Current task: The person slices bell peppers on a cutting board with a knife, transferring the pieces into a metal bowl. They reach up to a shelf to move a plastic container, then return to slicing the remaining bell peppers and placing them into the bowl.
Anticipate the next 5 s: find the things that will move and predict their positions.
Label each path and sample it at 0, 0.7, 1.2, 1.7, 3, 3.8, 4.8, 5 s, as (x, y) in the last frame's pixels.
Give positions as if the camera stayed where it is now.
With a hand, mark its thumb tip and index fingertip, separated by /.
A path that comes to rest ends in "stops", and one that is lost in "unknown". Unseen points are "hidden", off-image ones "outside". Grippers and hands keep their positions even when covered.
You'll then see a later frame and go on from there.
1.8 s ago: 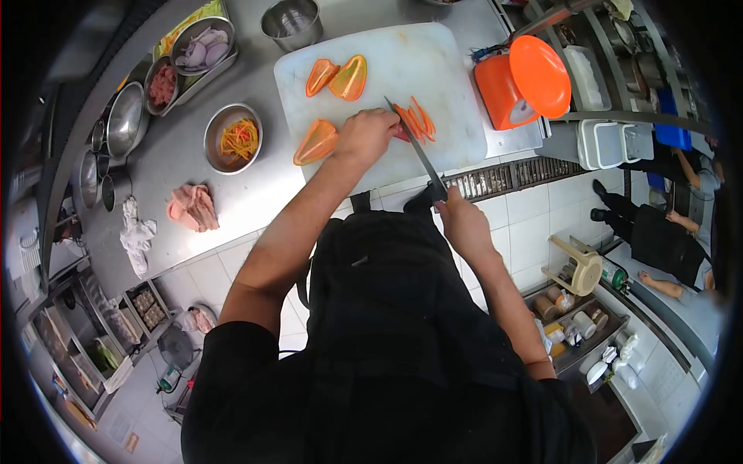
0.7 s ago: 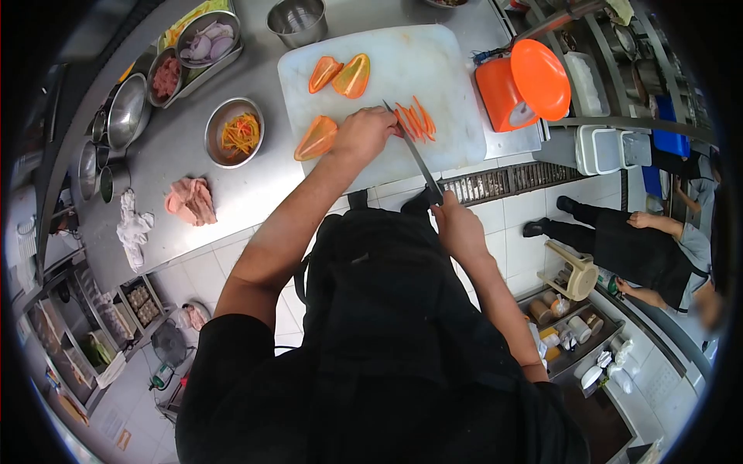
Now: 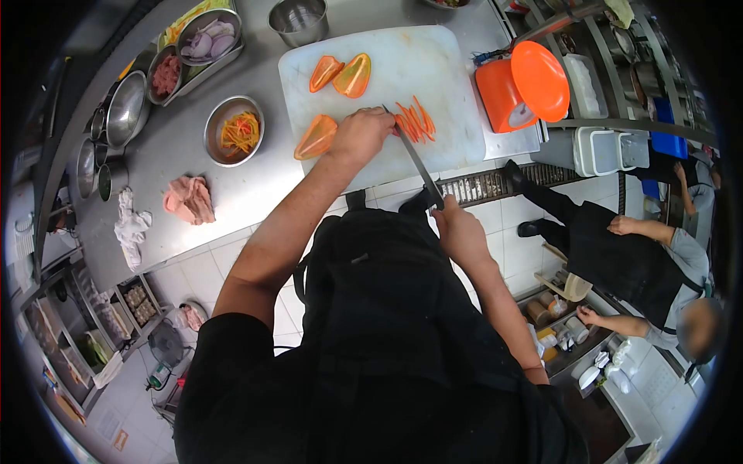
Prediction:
large knife with yellow handle: (423, 169) (422, 175) (425, 177) (455, 175) (441, 172) (445, 183) (410, 118) (452, 161)
bunch of thin red pepper strips: (416, 121) (416, 121) (416, 121) (422, 118) (431, 120) (420, 116) (302, 7) (304, 14)
left hand: (389, 130)/(390, 127) (387, 131)/(386, 127) (389, 129)/(387, 126) (419, 155)/(428, 138) (422, 158)/(431, 135) (431, 124)/(404, 111) (308, 7)/(296, 5) (312, 22)/(306, 18)
right hand: (436, 213)/(447, 210) (437, 219)/(449, 216) (437, 215)/(452, 214) (459, 217)/(473, 203) (450, 214)/(461, 196) (455, 208)/(454, 221) (425, 145)/(429, 159) (462, 197)/(459, 211)

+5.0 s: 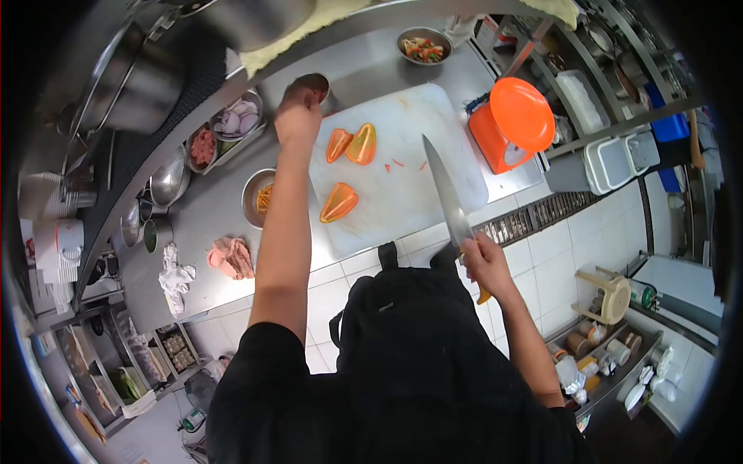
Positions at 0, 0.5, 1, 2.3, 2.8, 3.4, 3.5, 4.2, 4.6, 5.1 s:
large knife with yellow handle: (453, 209) (463, 231) (462, 228) (409, 201) (414, 164) (454, 210) stops
red and green bell pepper piece: (362, 144) (362, 144) (362, 144) (362, 144) (362, 144) (381, 155) (386, 168) (399, 175) (405, 178) (409, 181)
left hand: (319, 102)/(314, 98) (321, 123)/(311, 121) (303, 85)/(297, 84) (371, 151)/(367, 148) (332, 120)/(330, 114) (371, 161)/(369, 156) (380, 168)/(378, 163) unknown
right hand: (465, 240)/(466, 253) (474, 268)/(473, 278) (472, 257)/(472, 270) (428, 227)/(437, 239) (426, 184)/(436, 196) (464, 237)/(468, 252) (467, 238)/(470, 252) unknown

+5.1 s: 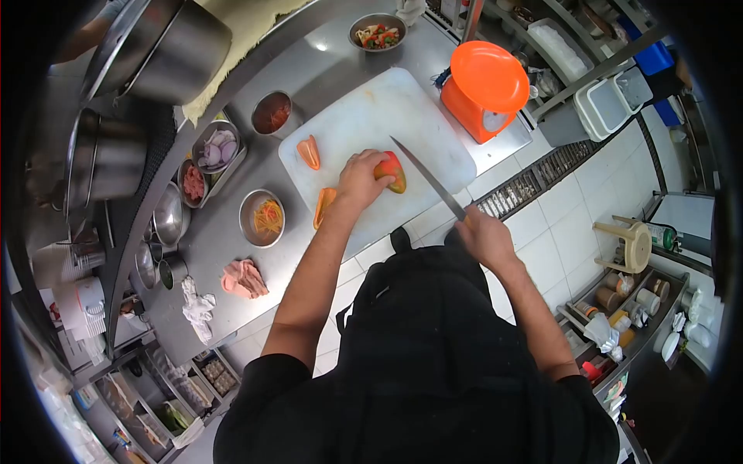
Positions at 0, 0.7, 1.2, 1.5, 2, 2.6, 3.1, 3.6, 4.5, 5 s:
large knife with yellow handle: (441, 191) (448, 201) (435, 197) (427, 202) (429, 201) (436, 178) (437, 205) (426, 200) (425, 199) (425, 208)
red and green bell pepper piece: (390, 172) (398, 191) (387, 167) (384, 171) (381, 170) (381, 177) (389, 179) (387, 180) (384, 182) (379, 186)
left hand: (391, 180)/(387, 160) (390, 207)/(403, 175) (393, 180)/(372, 172) (385, 186)/(379, 168) (388, 186)/(380, 168) (381, 190)/(390, 176) (382, 189)/(385, 177) (382, 189)/(387, 175) (383, 191)/(384, 179) (382, 191)/(382, 181)
right hand: (459, 224)/(472, 222) (464, 234)/(477, 230) (459, 234)/(470, 230) (453, 242)/(464, 236) (453, 238)/(462, 230) (455, 210)/(466, 206) (463, 237)/(473, 233) (454, 236)/(464, 228) (452, 233)/(461, 226) (452, 243)/(462, 236)

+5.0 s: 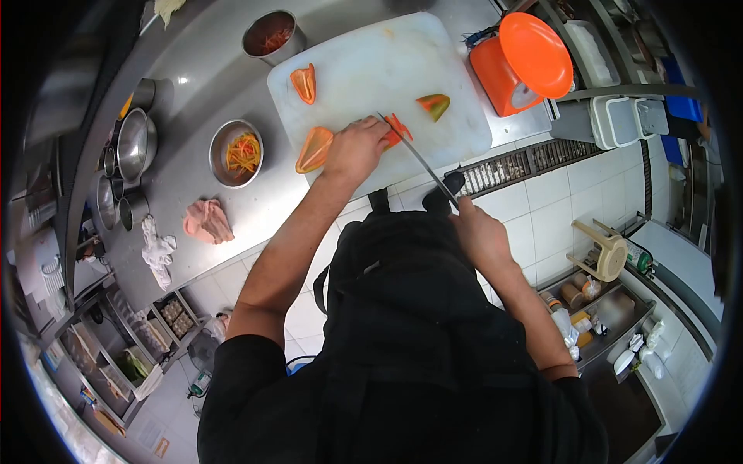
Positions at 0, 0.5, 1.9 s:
large knife with yellow handle: (430, 171) (422, 168) (412, 163)
right hand: (452, 216)/(465, 210) (445, 214)/(457, 210) (431, 205)/(439, 194)

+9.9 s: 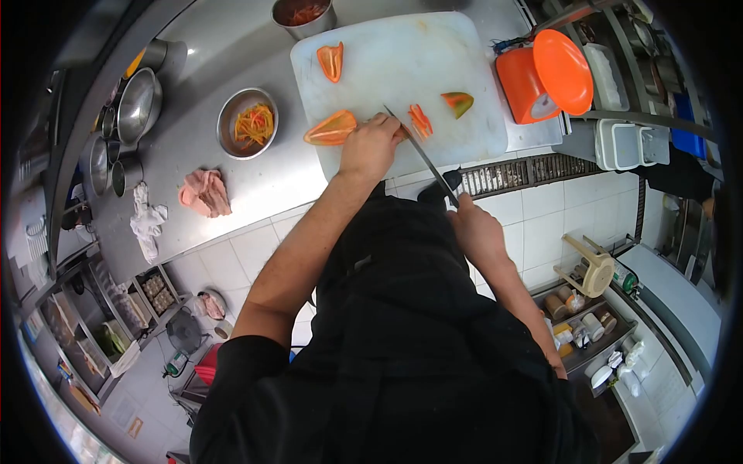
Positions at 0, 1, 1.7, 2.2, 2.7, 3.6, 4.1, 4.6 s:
large knife with yellow handle: (431, 166) (423, 172) (417, 171) (439, 161) (439, 169) (457, 160) (446, 165) (435, 160)
green bell pepper tip: (457, 103) (457, 103) (457, 103) (457, 103) (452, 84) (409, 126) stops
left hand: (396, 139)/(393, 130) (388, 142)/(389, 136) (388, 144)/(387, 140) (405, 114)/(404, 106) (450, 89)/(451, 76) (412, 139)/(411, 124) (407, 134)/(409, 120) (406, 136)/(409, 117)
right hand: (450, 210)/(462, 208) (441, 216)/(455, 212) (435, 217)/(448, 213) (451, 208)/(465, 206) (451, 210)/(463, 209) (466, 206)/(480, 208) (456, 214)/(470, 215) (444, 208)/(457, 208)

